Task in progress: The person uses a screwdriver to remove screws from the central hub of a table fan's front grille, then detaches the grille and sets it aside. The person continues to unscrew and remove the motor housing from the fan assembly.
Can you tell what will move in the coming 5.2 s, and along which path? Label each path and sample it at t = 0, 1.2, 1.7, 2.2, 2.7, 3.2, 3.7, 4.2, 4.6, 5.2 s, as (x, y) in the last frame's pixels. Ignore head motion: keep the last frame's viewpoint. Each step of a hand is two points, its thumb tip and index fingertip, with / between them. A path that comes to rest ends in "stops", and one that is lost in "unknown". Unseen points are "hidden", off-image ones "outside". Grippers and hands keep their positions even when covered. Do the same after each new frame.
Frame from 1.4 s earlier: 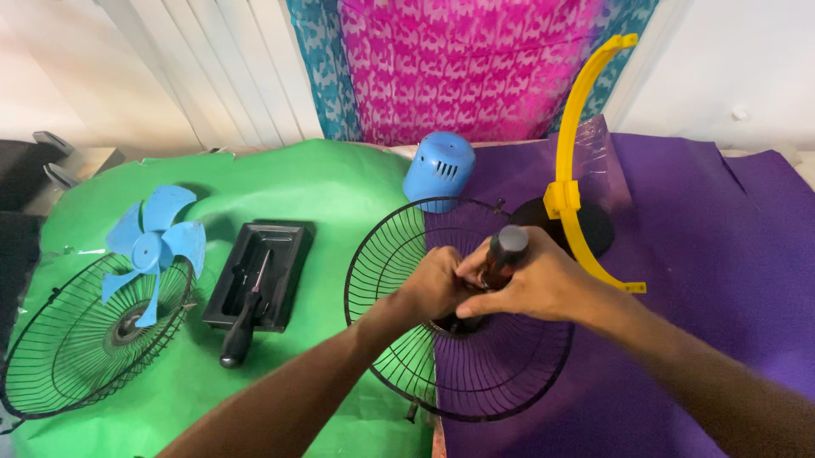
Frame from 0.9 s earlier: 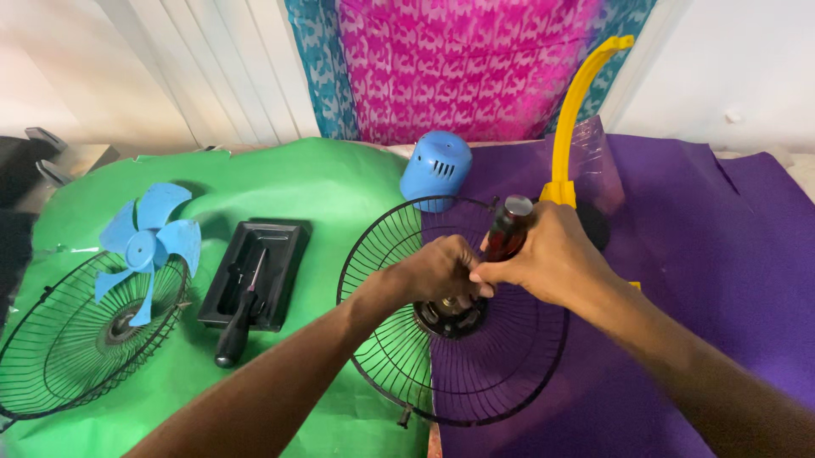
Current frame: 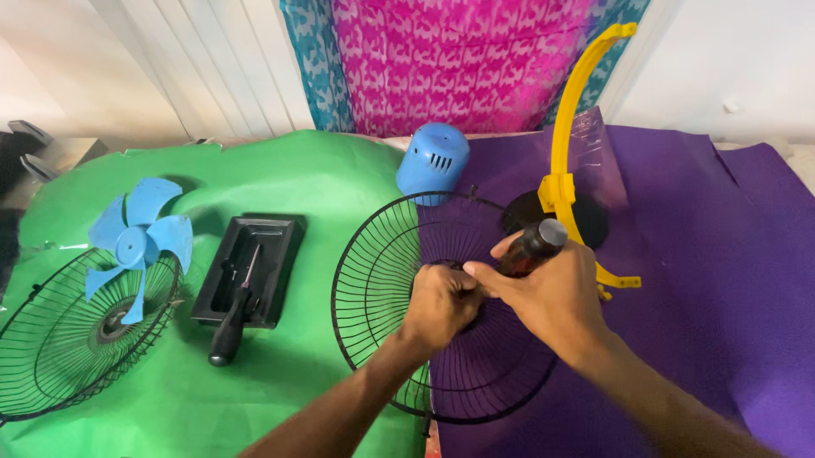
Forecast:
red and black screwdriver: (514, 262) (491, 271) (537, 227) (526, 212) (489, 205) (456, 205) (455, 203) (446, 215) (442, 218) (453, 218)
left hand: (480, 287)/(486, 290) (473, 283)/(477, 283) (456, 294)/(445, 247) (449, 294)/(437, 241) (426, 235)/(429, 228) (442, 255)/(448, 255) (458, 258)/(462, 253) (444, 261)/(443, 260) (439, 264)/(442, 257) (445, 266)/(448, 256)
right hand: (474, 268)/(502, 258) (476, 290)/(469, 266) (510, 235)/(510, 225) (497, 228)/(503, 218) (464, 221)/(470, 208) (441, 227)/(447, 215) (434, 233)/(445, 215) (429, 249)/(430, 225) (417, 237)/(438, 230) (454, 259)/(432, 243)

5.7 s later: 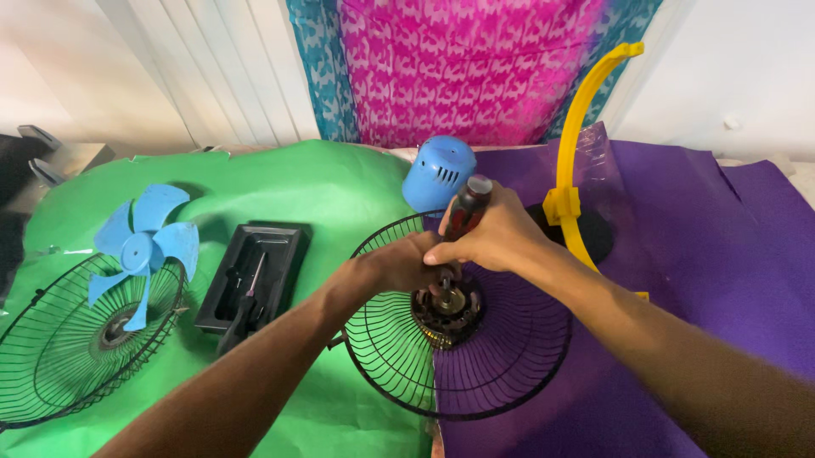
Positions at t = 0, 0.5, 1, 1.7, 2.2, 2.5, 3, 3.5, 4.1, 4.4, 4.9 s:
red and black screwdriver: (460, 225) (467, 239) (458, 218) (482, 224) (465, 222) (447, 229) (449, 222) (452, 218) (440, 218) (443, 231) (437, 220)
left hand: (444, 277)/(457, 273) (441, 275)/(450, 263) (443, 276)/(448, 273) (426, 297)/(417, 274) (427, 290)/(426, 274) (438, 281)/(444, 270) (445, 273)/(444, 269) (440, 270)/(444, 269) (440, 273)/(441, 273) (442, 277)/(446, 273) (440, 272)/(438, 272)
right hand: (432, 257)/(454, 230) (454, 275)/(440, 250) (450, 257)/(440, 229) (466, 257)/(465, 232) (451, 257)/(454, 232) (443, 267)/(436, 241) (445, 259)/(437, 234) (444, 259)/(439, 230) (432, 256)/(431, 228) (437, 266)/(421, 237) (419, 259)/(428, 238)

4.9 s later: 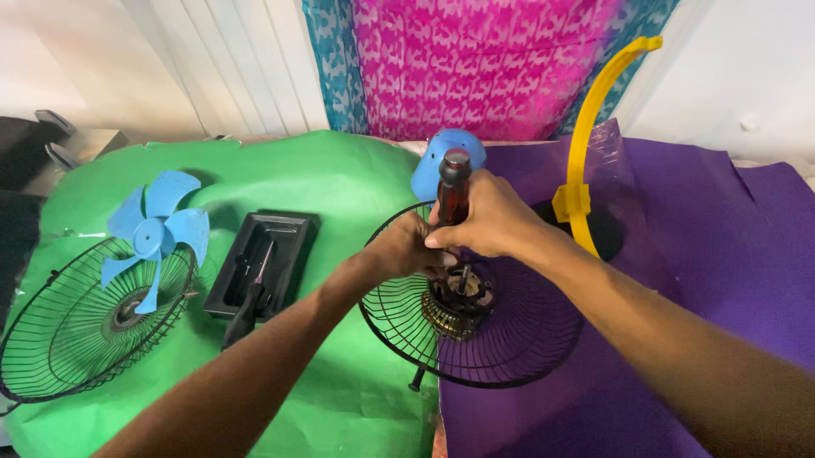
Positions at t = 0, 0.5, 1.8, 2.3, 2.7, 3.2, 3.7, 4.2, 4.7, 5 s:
red and black screwdriver: (452, 206) (458, 211) (448, 220) (441, 214) (428, 218) (441, 213) (445, 212) (449, 223) (462, 237) (494, 225)
left hand: (452, 259)/(449, 259) (447, 266)/(449, 255) (453, 271)/(443, 270) (448, 270)/(438, 268) (431, 263)/(433, 257) (448, 269)/(442, 270) (448, 267)/(448, 266) (445, 287)/(451, 285) (474, 305)/(469, 299) (462, 322)/(461, 297)
right hand: (433, 245)/(442, 224) (449, 251)/(439, 215) (420, 252)/(433, 232) (442, 256)/(421, 232) (400, 250)/(420, 220) (434, 253)/(403, 213) (410, 240)/(433, 227) (443, 276)/(432, 259) (460, 284)/(452, 271) (474, 263)/(476, 244)

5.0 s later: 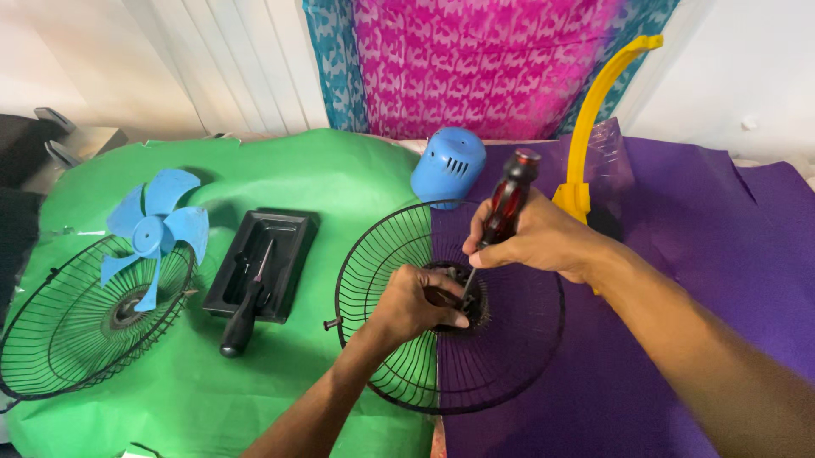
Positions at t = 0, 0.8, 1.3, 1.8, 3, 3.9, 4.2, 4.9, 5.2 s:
red and black screwdriver: (495, 226) (563, 229) (552, 223) (526, 224) (511, 229) (491, 233) (501, 236) (520, 241) (516, 241)
black wire fan grille with motor: (452, 302) (463, 299) (466, 273) (464, 274) (467, 276) (462, 278) (471, 279) stops
left hand: (462, 323)/(461, 298) (480, 272)/(477, 271) (484, 245)/(476, 246) (469, 256)/(467, 245) (484, 270)/(494, 266) (481, 271)/(473, 268) (497, 278)/(495, 271) (500, 280)/(500, 269) (503, 283)/(495, 282)
right hand: (475, 265)/(477, 246) (526, 245)/(537, 239) (515, 234)/(527, 224) (492, 240)/(506, 235) (477, 254)/(510, 234) (463, 253)/(488, 239) (491, 267)/(494, 239) (493, 267)/(505, 254) (500, 279)/(498, 255)

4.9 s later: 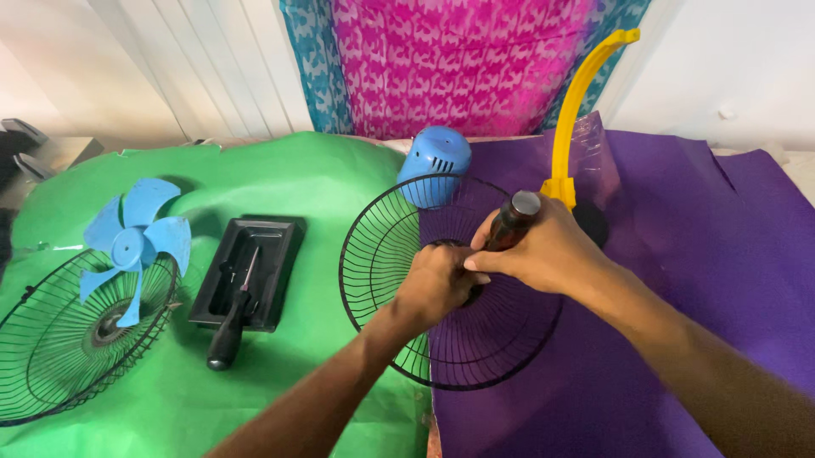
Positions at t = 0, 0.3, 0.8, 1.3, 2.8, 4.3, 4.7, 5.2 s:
red and black screwdriver: (499, 238) (495, 238) (486, 231) (496, 242) (486, 255) (530, 203) (514, 219) (517, 223)
left hand: (483, 277)/(483, 267) (486, 280)/(479, 280) (476, 270)/(475, 264) (479, 285)/(477, 271) (473, 281)/(470, 285) (441, 271)/(446, 258) (457, 292)/(458, 265) (459, 291)/(464, 264)
right hand: (474, 265)/(486, 251) (481, 277)/(478, 252) (459, 248)/(482, 237) (497, 276)/(475, 264) (457, 264)/(478, 251) (508, 216)/(515, 197) (492, 239)/(500, 218) (495, 243)/(503, 220)

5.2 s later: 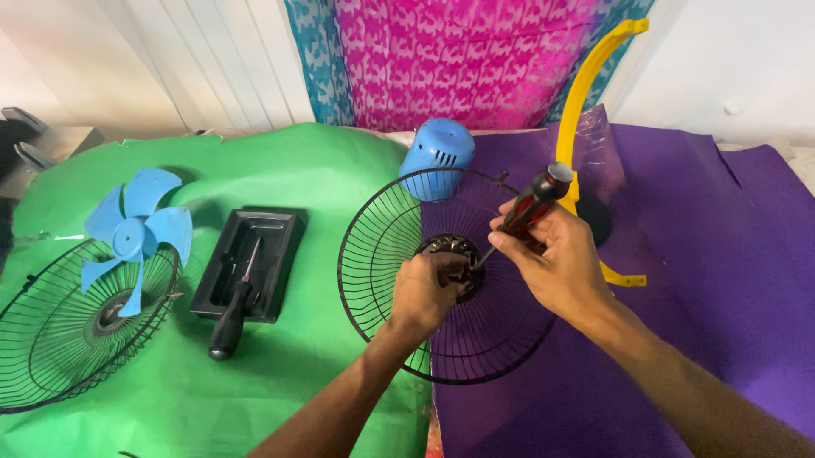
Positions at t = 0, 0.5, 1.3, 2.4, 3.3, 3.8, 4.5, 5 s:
red and black screwdriver: (520, 218) (505, 223) (502, 225) (501, 237) (497, 231) (504, 226) (511, 227) (495, 233)
left hand: (460, 286)/(465, 259) (480, 268)/(479, 265) (493, 273)/(490, 264) (491, 275)/(483, 275) (486, 273)/(471, 264) (486, 266)/(485, 268) (491, 275)/(487, 263) (482, 270)/(481, 271)
right hand: (497, 238)/(505, 215) (471, 246)/(494, 233) (480, 256)/(486, 226) (495, 271)/(480, 249) (475, 265)/(470, 250) (479, 255)/(483, 237) (497, 263)/(477, 251) (474, 259)/(484, 241)

